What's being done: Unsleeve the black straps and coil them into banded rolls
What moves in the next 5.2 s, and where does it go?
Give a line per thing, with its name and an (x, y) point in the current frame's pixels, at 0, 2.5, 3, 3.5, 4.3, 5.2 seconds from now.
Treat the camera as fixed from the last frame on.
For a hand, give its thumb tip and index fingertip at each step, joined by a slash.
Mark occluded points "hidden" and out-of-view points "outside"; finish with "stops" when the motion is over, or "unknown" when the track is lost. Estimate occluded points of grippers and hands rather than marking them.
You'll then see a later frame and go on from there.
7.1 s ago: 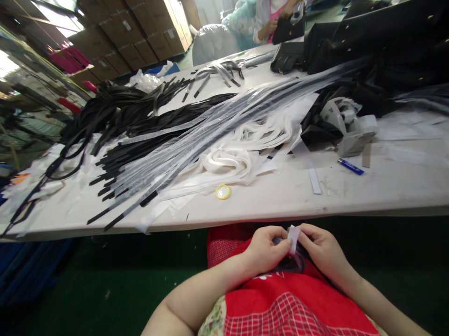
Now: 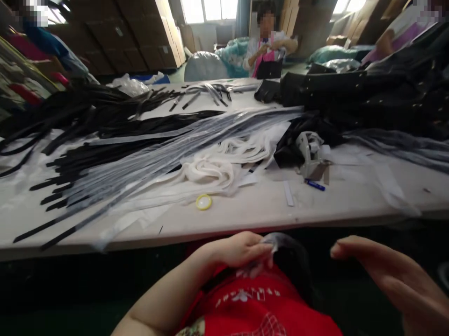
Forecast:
black strap in translucent sleeve: (286, 246) hidden hidden (293, 221) (287, 231) (280, 270)

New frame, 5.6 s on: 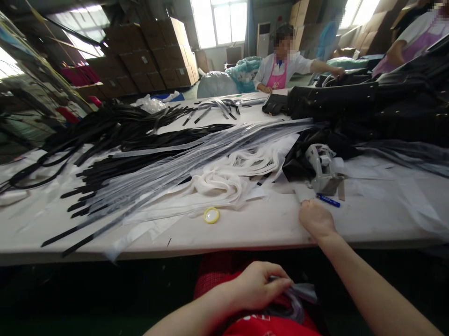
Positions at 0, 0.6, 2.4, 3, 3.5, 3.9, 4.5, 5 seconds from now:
black strap in translucent sleeve: (291, 301) (285, 298) hidden (279, 270) (277, 259) (276, 250) (275, 240) (276, 247)
white paper band: (300, 198) (332, 288) hidden (285, 270) (281, 259) (278, 251) (275, 241) (277, 251)
piece of clear tape: hidden hidden hidden hidden (330, 171) (344, 184) (279, 248) hidden
left hand: (290, 286)/(292, 291) (286, 271)/(293, 283) unknown
right hand: (305, 208)/(303, 209) (327, 293)/(320, 288) unknown

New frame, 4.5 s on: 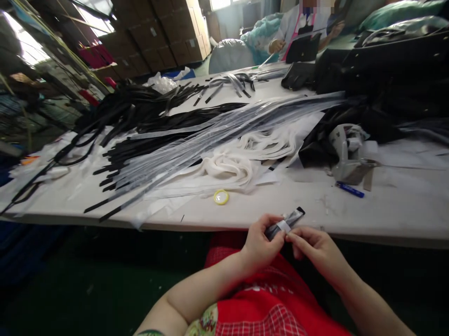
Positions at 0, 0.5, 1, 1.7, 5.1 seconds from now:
black strap in translucent sleeve: (284, 225) (284, 232) (294, 232) (294, 220) hidden
black strap in translucent sleeve: (147, 182) (147, 182) (147, 182) (147, 182) (160, 173)
white paper band: (283, 227) (285, 236) (291, 236) (291, 221) hidden
left hand: (284, 234)/(283, 224) (284, 239)/(284, 232) (295, 236)/(292, 229) (288, 216)/(287, 220) (173, 170)/(169, 167)
right hand: (289, 236)/(289, 248) (281, 238)/(276, 243) (290, 233)/(282, 236) (294, 225)/(292, 239) unknown

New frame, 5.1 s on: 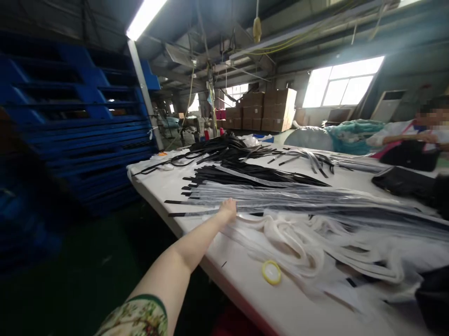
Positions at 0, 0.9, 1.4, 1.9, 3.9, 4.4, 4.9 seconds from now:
black strap in translucent sleeve: (232, 208) (307, 256) outside outside hidden hidden hidden
left hand: (239, 210)/(237, 205) (272, 302)/(270, 298) unknown

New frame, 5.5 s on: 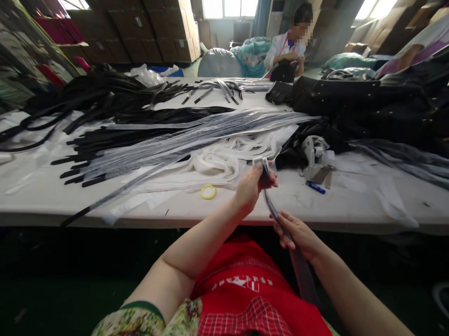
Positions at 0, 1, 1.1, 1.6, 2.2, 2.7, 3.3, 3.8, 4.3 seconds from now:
black strap in translucent sleeve: (267, 183) (278, 194) (280, 200) (274, 253) (251, 259) (251, 257) (261, 242) (260, 243) (257, 252)
brownish paper strip: (328, 179) (328, 179) (328, 179) (328, 179) (328, 179) (328, 179) (329, 176) (343, 180) (295, 195)
left hand: (260, 162)/(272, 165) (274, 175)/(292, 196) (272, 183)/(289, 192) (278, 240)/(277, 226) (257, 236)/(261, 244) (257, 235)/(260, 243) (263, 230)/(262, 241) stops
right hand: (277, 215)/(274, 221) (290, 201)/(269, 208) (289, 200)/(270, 216) (273, 258)/(271, 249) (259, 231)/(260, 238) (254, 183)/(252, 182) (328, 182)/(331, 184) (352, 191)/(348, 195) (307, 207)/(305, 207)

